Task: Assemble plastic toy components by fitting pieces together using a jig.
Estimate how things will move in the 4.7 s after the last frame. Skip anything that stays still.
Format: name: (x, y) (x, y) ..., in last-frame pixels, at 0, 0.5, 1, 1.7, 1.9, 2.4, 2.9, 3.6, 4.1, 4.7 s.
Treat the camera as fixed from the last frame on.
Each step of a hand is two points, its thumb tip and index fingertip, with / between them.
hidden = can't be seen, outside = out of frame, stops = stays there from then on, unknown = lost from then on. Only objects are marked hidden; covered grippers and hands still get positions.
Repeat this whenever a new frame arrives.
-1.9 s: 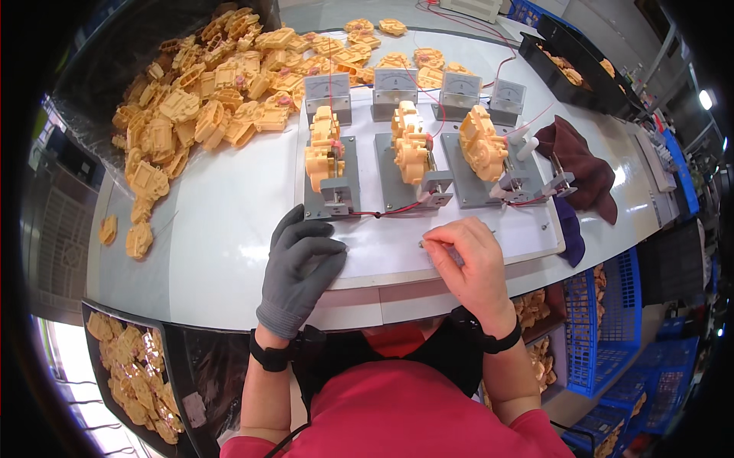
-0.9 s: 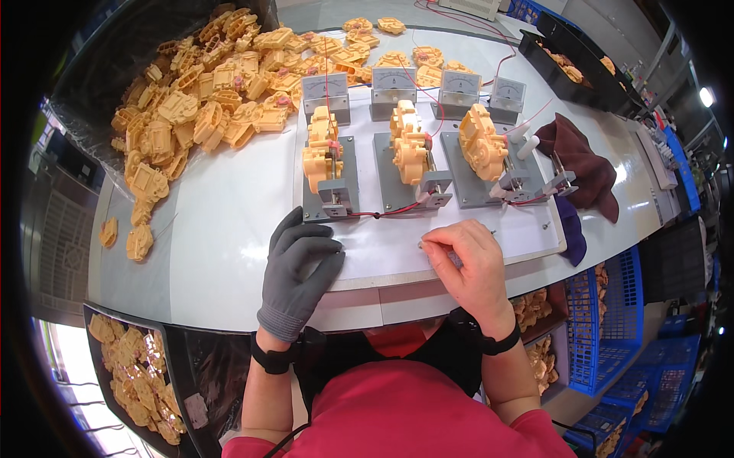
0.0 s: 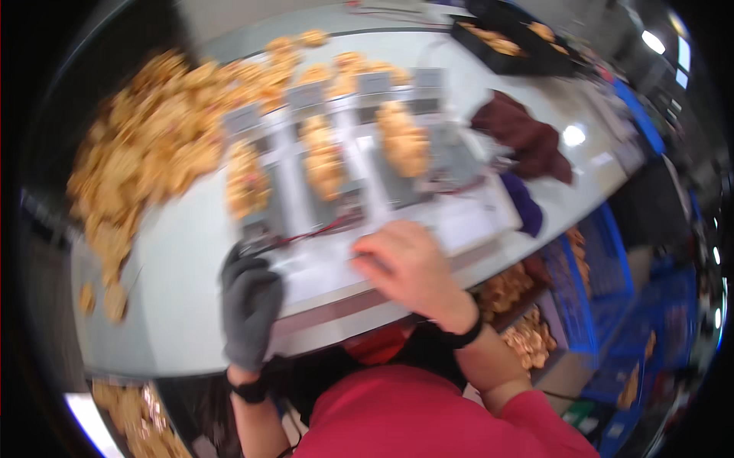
left hand: (272, 290)/(267, 282) (250, 276)/(247, 266) (245, 272)/(240, 262) (242, 275)/(240, 264) (248, 275)/(245, 267) (248, 279)/(245, 271) (248, 279)/(247, 272) (275, 291)/(270, 282) (279, 290)/(274, 280) (279, 286)/(273, 277)
right hand: (354, 265)/(360, 254) (332, 254)/(341, 256) unknown

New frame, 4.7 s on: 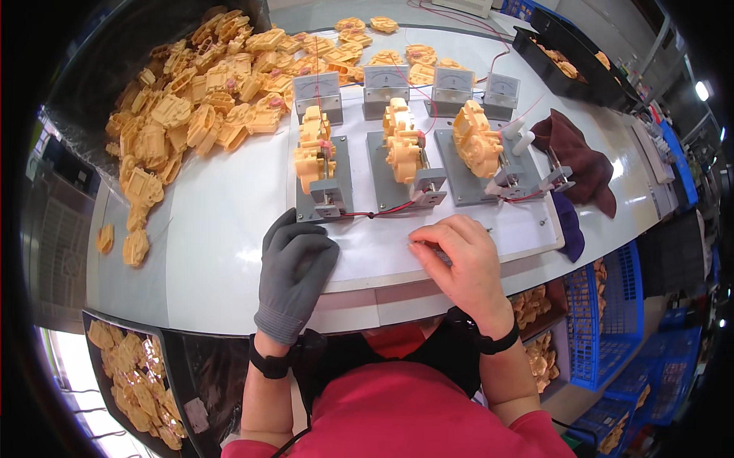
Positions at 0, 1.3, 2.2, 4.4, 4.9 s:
left hand: (331, 257)/(328, 247) (346, 301)/(321, 242) (339, 303)/(320, 247) unknown
right hand: (417, 248)/(422, 241) (342, 262)/(339, 248) (339, 258)/(341, 252) stops

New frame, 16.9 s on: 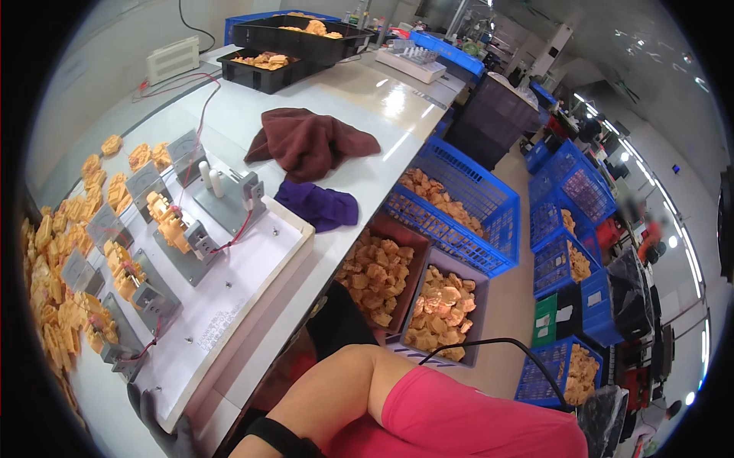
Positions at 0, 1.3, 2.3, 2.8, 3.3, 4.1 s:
left hand: (183, 425)/(151, 402) (139, 416)/(121, 393) (148, 385)/(139, 375) (147, 383)/(137, 379) (149, 377)/(139, 372) (141, 375)/(134, 374)

